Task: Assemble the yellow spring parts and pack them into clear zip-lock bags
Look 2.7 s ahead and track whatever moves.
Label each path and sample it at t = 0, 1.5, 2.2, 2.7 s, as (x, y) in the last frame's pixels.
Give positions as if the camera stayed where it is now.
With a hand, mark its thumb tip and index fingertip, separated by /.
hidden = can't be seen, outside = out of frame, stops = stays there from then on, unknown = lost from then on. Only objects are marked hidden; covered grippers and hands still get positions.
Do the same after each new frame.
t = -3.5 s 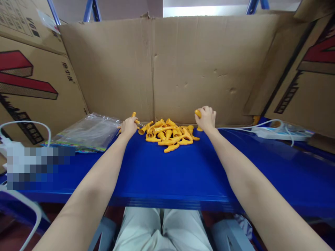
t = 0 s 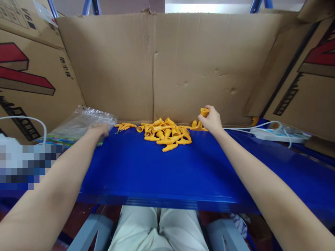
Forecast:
yellow plastic cap: (205, 112) (206, 126) hidden hidden
yellow handle with metal spiral: hidden hidden (154, 120) (125, 117)
yellow plastic cap: hidden hidden (198, 116) (205, 127)
right hand: (200, 117)/(203, 109) (170, 131)/(168, 128) (197, 118)/(196, 115) (200, 130)/(203, 130)

